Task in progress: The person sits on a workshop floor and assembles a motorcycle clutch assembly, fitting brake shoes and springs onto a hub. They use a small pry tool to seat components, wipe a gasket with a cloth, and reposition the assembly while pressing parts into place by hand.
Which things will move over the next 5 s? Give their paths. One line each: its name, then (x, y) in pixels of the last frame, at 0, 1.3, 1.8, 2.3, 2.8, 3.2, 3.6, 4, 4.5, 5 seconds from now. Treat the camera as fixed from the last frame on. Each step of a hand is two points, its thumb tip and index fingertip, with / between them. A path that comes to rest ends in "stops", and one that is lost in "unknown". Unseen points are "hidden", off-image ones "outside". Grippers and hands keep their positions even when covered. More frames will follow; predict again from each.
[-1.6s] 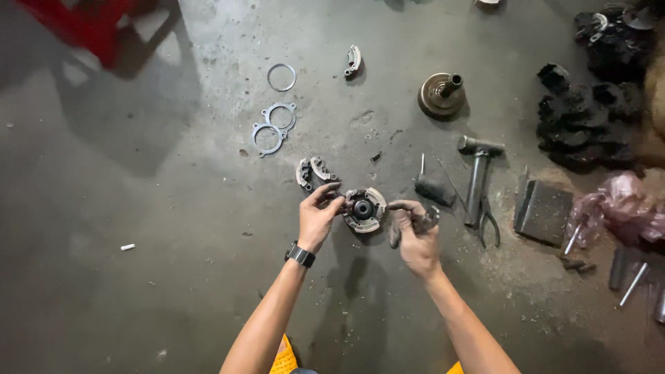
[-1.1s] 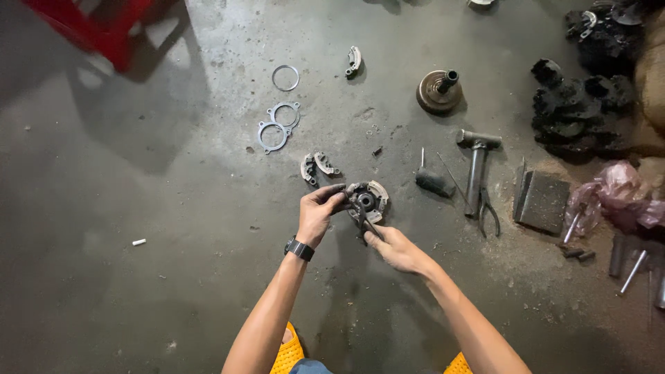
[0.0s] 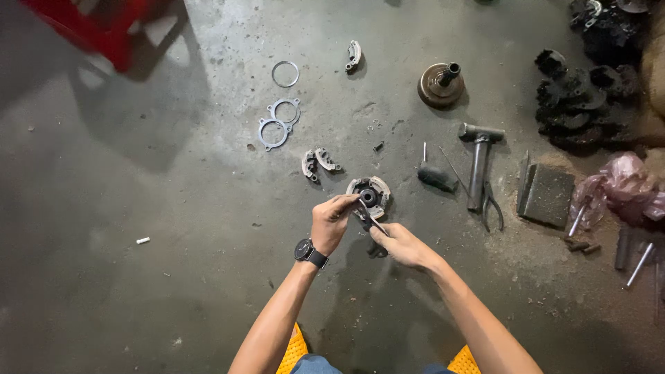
metal combination pliers: (371, 218) (373, 219) (371, 219) (368, 220) (368, 219) (367, 221) (367, 221) (385, 217) (390, 210) (394, 195)
left hand: (354, 206)/(358, 196) (349, 199)/(345, 190) (343, 192)/(345, 183) (350, 199)/(352, 190) (350, 209)/(356, 198) (351, 208)/(356, 196) (350, 207)/(356, 196) (349, 205)/(347, 197) (369, 231)/(371, 222) (351, 213)/(346, 209)
right hand: (373, 232)/(374, 246) (372, 230)/(376, 242) (368, 233)/(372, 244) (368, 232)/(370, 239) (368, 235)/(376, 245) (362, 241)/(365, 244) (365, 236)/(360, 228) (380, 234)/(374, 237) (385, 224)/(381, 221) (394, 204)/(393, 203)

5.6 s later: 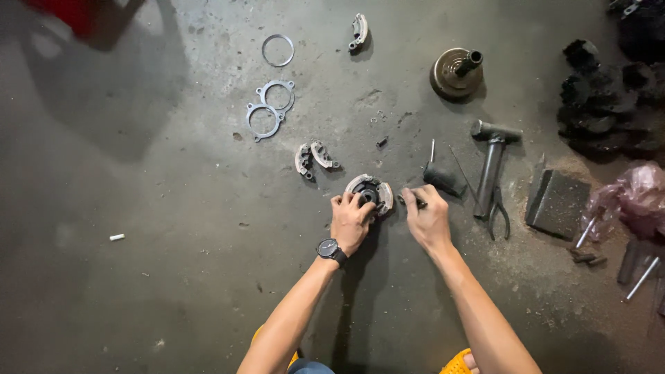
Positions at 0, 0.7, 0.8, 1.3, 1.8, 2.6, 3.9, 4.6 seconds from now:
round clutch hub with shoes: (369, 195) (370, 200) (374, 203) (371, 205) (370, 212) (373, 211) (373, 211) (370, 205)
metal combination pliers: (412, 201) (400, 210) (422, 209) (408, 232) (383, 230) (380, 231) (383, 226) (376, 230)
small dark clutch spring: (381, 142) (381, 142) (381, 142) (373, 150) (357, 198) (368, 213) hidden hidden
left hand: (369, 215)/(374, 205) (371, 214)/(374, 202) (372, 198)/(376, 181) (372, 159)/(373, 139) (352, 197)/(355, 187) (360, 217)/(365, 207) (363, 219)/(376, 206) (349, 202)/(351, 191)
right hand: (403, 194)/(406, 191) (389, 207)/(392, 203) (403, 205)/(402, 207) (405, 242)/(409, 244) (383, 235)/(377, 238) (378, 246)/(388, 255) (378, 239)/(375, 245) (372, 244)/(371, 258)

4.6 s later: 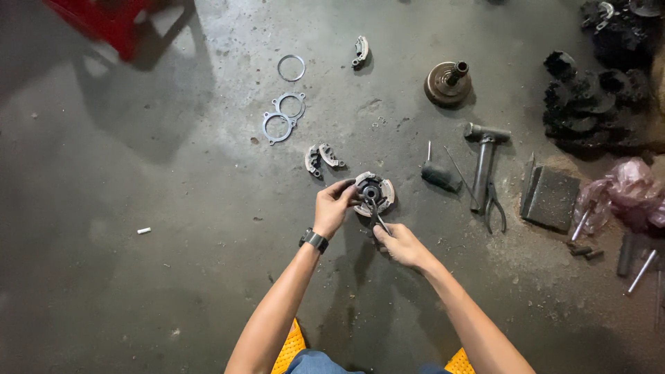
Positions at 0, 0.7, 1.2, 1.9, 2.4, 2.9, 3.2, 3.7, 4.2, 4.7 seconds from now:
metal combination pliers: (378, 217) (379, 220) (379, 219) (377, 216) (390, 183) (403, 186) (400, 182) (409, 159) (384, 136) (421, 154)
left hand: (353, 190)/(355, 181) (359, 205)/(364, 195) (360, 208)/(367, 199) (362, 205)/(368, 195) (358, 224)/(356, 224) (373, 208)/(372, 204) (382, 221)/(381, 215) (371, 208)/(377, 195) (372, 204)/(378, 193) (368, 200)/(371, 187)
right hand: (375, 229)/(374, 243) (376, 229)/(384, 243) (374, 230)/(380, 240) (375, 233)/(375, 236) (389, 201)/(393, 185) (394, 216)/(391, 211) (394, 215)/(394, 212) (411, 189)/(414, 183) (388, 176)/(391, 175) (416, 183)/(428, 192)

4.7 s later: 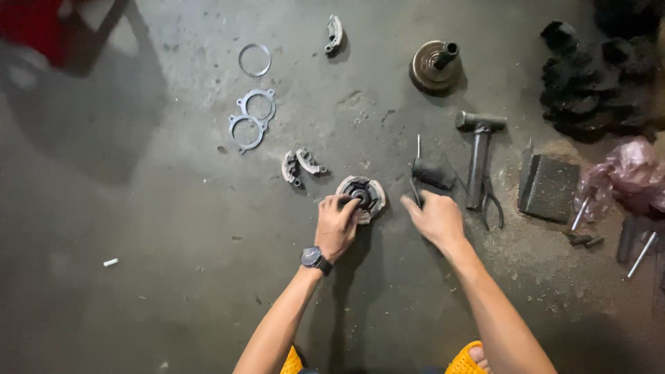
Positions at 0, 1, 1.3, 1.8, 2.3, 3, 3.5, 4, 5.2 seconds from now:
round clutch hub with shoes: (361, 198) (379, 228) (379, 228) (378, 224) (377, 224) (377, 229) (376, 231) (374, 220) (377, 226)
metal combination pliers: (417, 193) (405, 238) stops
thin metal hook rod: (454, 172) (394, 225) (388, 224) (380, 229) (374, 234) (377, 225) (383, 222) (389, 219) (374, 238)
left hand: (355, 214)/(358, 200) (360, 238)/(344, 205) (348, 232)/(345, 214) (368, 234)/(359, 202) (363, 230)/(357, 207) (366, 229)/(361, 213) (365, 229)/(358, 210) (378, 248)/(350, 220) (362, 230)/(357, 210)
right hand: (409, 193)/(421, 201) (402, 227)/(408, 224) (406, 225)/(409, 223) (394, 238)/(401, 235) (384, 248)/(387, 246) (387, 237)/(390, 239) (395, 216)/(399, 216) (402, 223)/(404, 218) (381, 251)/(381, 250)

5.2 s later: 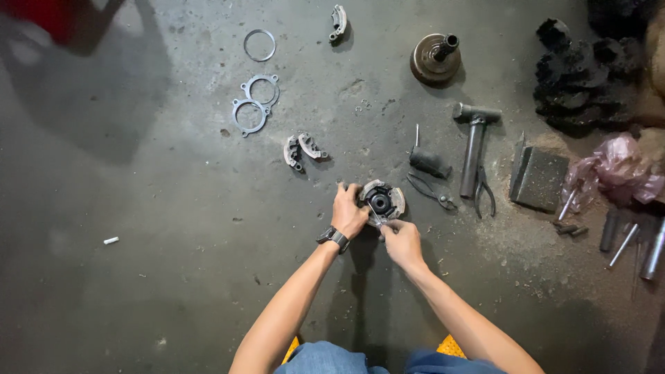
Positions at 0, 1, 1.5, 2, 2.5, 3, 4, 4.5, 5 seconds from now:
round clutch hub with shoes: (380, 203) (381, 208) (365, 200) (372, 204) (370, 204) (374, 202) (374, 214) (371, 212) (370, 202)
thin metal hook rod: (376, 215) (385, 204) (391, 198) (378, 202) (375, 203) (373, 214) hidden hidden hidden
left hand: (365, 207)/(360, 187) (367, 203)/(365, 188) (376, 219)/(346, 192) (372, 239)/(354, 213) (361, 215)/(343, 190) (362, 210)/(354, 183) (369, 204)/(357, 192) (365, 200)/(356, 196) (356, 199)/(349, 186)
right hand: (383, 228)/(383, 227) (390, 193)/(394, 193) (403, 202)/(409, 199) (390, 202)/(395, 203) (387, 203)/(392, 202) (383, 224)/(385, 220) (377, 214)/(379, 213) (373, 214)/(376, 214) (400, 208)/(403, 205)

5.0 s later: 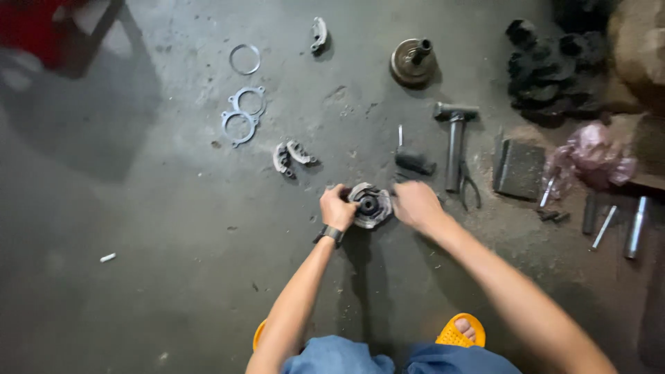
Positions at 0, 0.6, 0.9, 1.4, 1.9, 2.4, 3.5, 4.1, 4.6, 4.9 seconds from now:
round clutch hub with shoes: (369, 206) (356, 207) (353, 210) (351, 211) (354, 212) (352, 209) (357, 198) (350, 203) (357, 196) (360, 198)
metal combination pliers: (405, 179) (415, 204) (381, 228) (341, 223) (343, 214) (366, 210) (372, 198) (370, 199) (373, 201) (401, 193)
left hand: (355, 203)/(348, 190) (374, 229)/(343, 186) (370, 231)/(345, 187) (369, 224)/(345, 188) (367, 234)/(347, 191) (349, 228)/(363, 188) (361, 213)/(349, 180) (364, 225)/(343, 181) (369, 220)/(348, 178) (372, 218)/(351, 183)
right hand: (397, 210)/(400, 207) (423, 220)/(434, 213) (394, 204)/(392, 203) (377, 197)/(372, 193) (371, 195)/(367, 191) (391, 196)/(389, 188) (376, 191)/(374, 191) (378, 190)/(376, 184) (372, 191)/(370, 187) (394, 188)/(408, 194)

